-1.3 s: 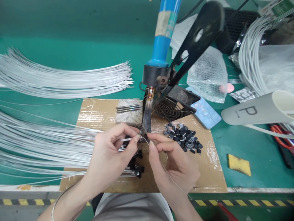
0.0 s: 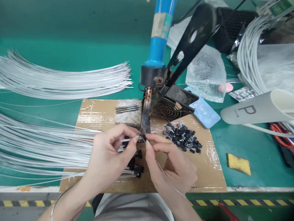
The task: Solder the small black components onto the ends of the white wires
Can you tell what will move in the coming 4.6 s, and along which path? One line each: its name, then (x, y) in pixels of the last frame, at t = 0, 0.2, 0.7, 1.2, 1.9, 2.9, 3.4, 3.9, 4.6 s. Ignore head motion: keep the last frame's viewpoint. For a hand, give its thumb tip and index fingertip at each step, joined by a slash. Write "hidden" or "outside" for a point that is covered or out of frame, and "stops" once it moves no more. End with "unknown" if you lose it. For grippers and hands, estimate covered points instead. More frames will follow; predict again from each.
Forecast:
thin silver solder wire: (163, 171) (163, 171) (162, 171) (161, 169) (161, 169) (209, 159) (206, 156) (205, 158) (163, 176)
pair of white wires: hidden hidden hidden hidden hidden hidden (55, 99) (44, 101) (50, 135)
left hand: (137, 140)/(137, 145) (137, 140)/(138, 144) (137, 139)/(138, 145) (137, 140)/(138, 145) (136, 140)/(137, 145) (96, 106)/(96, 108) (103, 91)/(101, 94) (97, 92)/(96, 95) (102, 156)/(95, 164)
right hand: (148, 146)/(148, 153) (148, 146)/(148, 153) (148, 145)/(147, 151) (148, 145)/(147, 151) (148, 146)/(147, 152) (225, 151)/(197, 144) (215, 146)/(191, 143) (209, 145)/(189, 144) (145, 163)/(142, 171)

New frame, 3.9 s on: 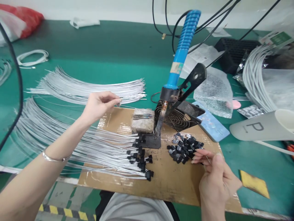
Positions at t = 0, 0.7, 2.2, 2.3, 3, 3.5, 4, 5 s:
thin silver solder wire: (214, 168) (173, 176) (169, 180) (169, 178) (170, 179) (179, 173) (173, 172) (173, 170)
pair of white wires: (85, 104) (90, 129) (89, 131) (91, 132) (92, 134) (93, 134) (93, 134) (95, 134)
left hand: (121, 101)/(119, 103) (123, 151)/(117, 158) (130, 122)/(132, 123) (140, 148)/(144, 149) (147, 159)/(143, 168) (147, 153)/(143, 161) (144, 154)/(145, 160) (144, 155)/(146, 162)
right hand: (217, 154)/(198, 154) (158, 163)/(154, 171) (153, 166)/(152, 177) (152, 165)/(152, 175) (151, 161)/(150, 172) (176, 153)/(153, 157) (151, 156)/(148, 155) (152, 157)/(149, 156)

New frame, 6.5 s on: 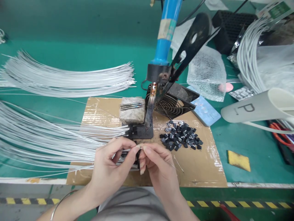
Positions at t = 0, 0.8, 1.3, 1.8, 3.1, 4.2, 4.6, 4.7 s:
thin silver solder wire: (164, 161) (165, 163) (166, 162) (168, 163) (167, 164) (167, 164) (171, 162) (182, 161)
right hand: (144, 147)/(141, 150) (144, 148)/(141, 148) (145, 146)/(142, 150) (146, 145)/(142, 155) (145, 152)/(143, 151) (147, 150)/(143, 151) (154, 145)/(149, 145) (161, 141)/(157, 139)

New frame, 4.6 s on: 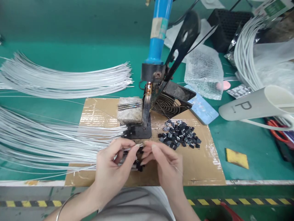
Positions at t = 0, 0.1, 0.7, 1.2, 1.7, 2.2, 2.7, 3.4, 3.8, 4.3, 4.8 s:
thin silver solder wire: (169, 161) (180, 160) (187, 162) (178, 162) (169, 159) (172, 166) (166, 158) (166, 154) stops
pair of white wires: (70, 137) (70, 137) (72, 140) (72, 140) (72, 143) (72, 141) (77, 135) (80, 130) stops
small black component: hidden hidden (165, 133) (149, 146) (143, 148) (142, 144) (143, 135) (144, 131) stops
left hand: (134, 148)/(136, 151) (133, 148)/(135, 150) (133, 147)/(137, 152) (134, 147)/(136, 152) (136, 149)/(137, 156) (138, 147)/(139, 152) (139, 137)/(139, 141) (140, 131)/(141, 135) stops
right hand: (151, 145)/(147, 145) (159, 141)/(155, 138) (167, 135)/(163, 137) (150, 142)/(150, 145) (145, 144)/(144, 148) (163, 145)/(150, 138) (158, 144)/(158, 153) (152, 140)/(156, 148) (151, 140)/(155, 149) stops

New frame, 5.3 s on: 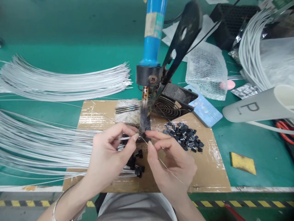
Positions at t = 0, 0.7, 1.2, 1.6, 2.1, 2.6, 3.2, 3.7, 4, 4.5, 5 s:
thin silver solder wire: (164, 164) (163, 165) (163, 165) (163, 165) (162, 168) (161, 168) stops
right hand: (148, 147)/(150, 155) (148, 147)/(149, 156) (148, 146)/(149, 155) (147, 147)/(149, 154) (147, 149)/(148, 157) (147, 146)/(147, 152) (147, 147)/(146, 151) (148, 145)/(145, 151) (147, 146)/(145, 151) (148, 145)/(145, 150) (148, 146)/(145, 152)

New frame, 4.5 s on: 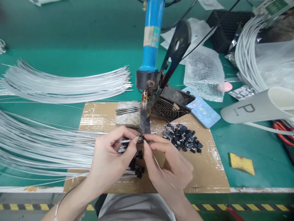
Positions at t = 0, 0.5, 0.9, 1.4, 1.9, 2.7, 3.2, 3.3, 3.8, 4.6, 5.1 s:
thin silver solder wire: (159, 168) (159, 167) (207, 157) (203, 155) (202, 156) (188, 169) (173, 180) (171, 176) (168, 177) (171, 174) (163, 175)
pair of white wires: (70, 141) (70, 140) (55, 142) hidden hidden hidden hidden hidden hidden hidden hidden
small black component: (142, 139) (141, 139) (128, 140) hidden hidden hidden hidden hidden hidden hidden hidden
pair of white wires: hidden hidden hidden hidden (54, 103) (54, 134) (64, 154) (64, 154) (65, 154) (68, 142) (64, 142)
left hand: (135, 140)/(137, 147) (135, 140)/(136, 146) (118, 150)/(125, 154) (94, 116)/(104, 116) (107, 100)/(111, 105) (104, 136)/(107, 142) (117, 159)/(124, 164) (118, 159)/(124, 164) (121, 156)/(122, 170) unknown
right hand: (147, 146)/(145, 150) (147, 147)/(145, 152) (212, 146)/(188, 142) (215, 146)/(190, 142) (206, 143)/(188, 142) (182, 154)/(172, 154) (147, 163)/(148, 172) (148, 161)/(149, 174) (140, 164)/(142, 173) (146, 157)/(149, 170) (137, 159)/(139, 170)

